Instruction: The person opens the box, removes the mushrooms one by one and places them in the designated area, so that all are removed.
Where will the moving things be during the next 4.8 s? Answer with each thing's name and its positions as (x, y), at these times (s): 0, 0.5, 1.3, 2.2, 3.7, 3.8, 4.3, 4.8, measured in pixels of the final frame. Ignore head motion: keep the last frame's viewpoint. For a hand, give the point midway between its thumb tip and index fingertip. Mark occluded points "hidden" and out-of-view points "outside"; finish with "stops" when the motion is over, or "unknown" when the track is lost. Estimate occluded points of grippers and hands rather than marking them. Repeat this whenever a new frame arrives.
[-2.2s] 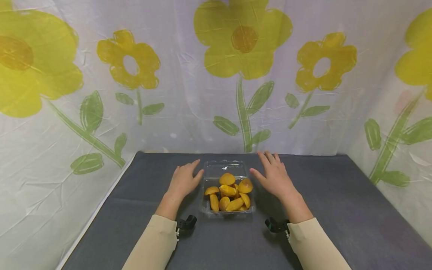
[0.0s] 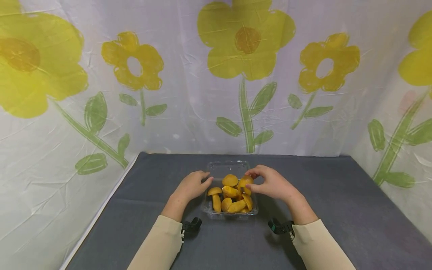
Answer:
yellow mushroom with tapered stem: (246, 186) (249, 182) (261, 176) (264, 182) (258, 188) stops
right hand: (241, 181) (243, 176) (256, 170) (258, 173) (258, 179) stops

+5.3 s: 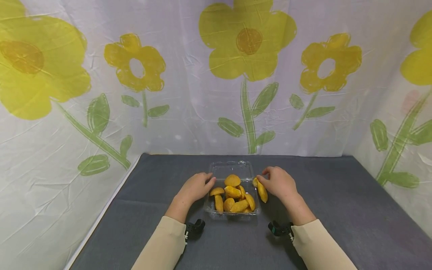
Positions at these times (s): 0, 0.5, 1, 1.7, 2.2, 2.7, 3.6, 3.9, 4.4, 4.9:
yellow mushroom with curved stem: (244, 204) (244, 204) (244, 204) (242, 206) (242, 205) (243, 202) (250, 194) (255, 191) (264, 187) (271, 184)
right hand: (256, 177) (248, 179) (240, 193) (242, 206) (241, 203) (242, 199) (248, 190) (254, 185) (261, 181) (269, 178)

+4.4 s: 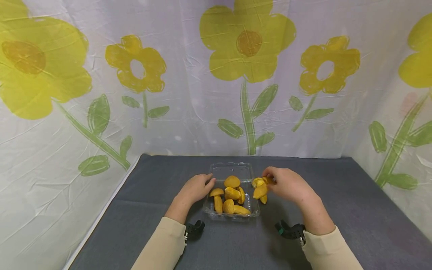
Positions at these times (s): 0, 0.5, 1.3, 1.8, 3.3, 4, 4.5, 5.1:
yellow mushroom with curved stem: (263, 188) (271, 185) (276, 191) (275, 193) hidden (278, 190) stops
right hand: (261, 182) (269, 179) (271, 184) (268, 186) (250, 182) (239, 196) (239, 194) (238, 191)

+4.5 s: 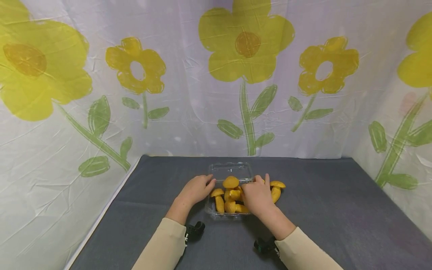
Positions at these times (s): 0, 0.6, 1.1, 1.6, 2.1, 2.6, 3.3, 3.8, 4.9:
yellow mushroom with short thick stem: (237, 194) (238, 196) (240, 196) (240, 194) (243, 191) (246, 187) (263, 178) (277, 175) (293, 189)
right hand: (239, 194) (238, 191) (239, 189) (240, 187) (242, 184) (245, 180) (262, 171) (275, 169) (288, 183)

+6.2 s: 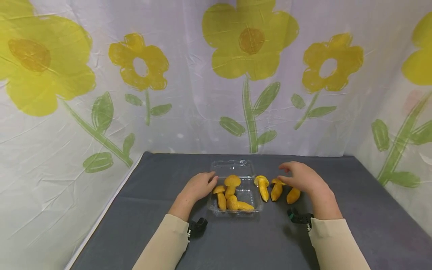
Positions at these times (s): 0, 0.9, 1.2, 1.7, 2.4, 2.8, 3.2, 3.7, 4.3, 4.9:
yellow mushroom with wide round cap: (232, 184) (232, 184) (230, 185) (232, 186) (241, 178) (251, 177) (263, 180) (272, 197) (267, 209) (267, 210)
right hand: (273, 174) (234, 183) (227, 185) (229, 184) (239, 175) (248, 171) (260, 172) (269, 189) (262, 201) (263, 201)

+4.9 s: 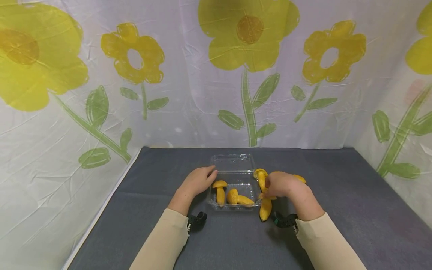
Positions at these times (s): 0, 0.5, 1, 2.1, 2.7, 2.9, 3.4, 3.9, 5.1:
yellow mushroom with domed cap: (238, 199) (238, 199) (238, 199) (235, 198) (236, 197) (236, 197) (239, 194) (244, 190) (265, 187)
right hand: (262, 195) (258, 180) (246, 182) (228, 197) (230, 195) (230, 193) (233, 188) (235, 184) (256, 179)

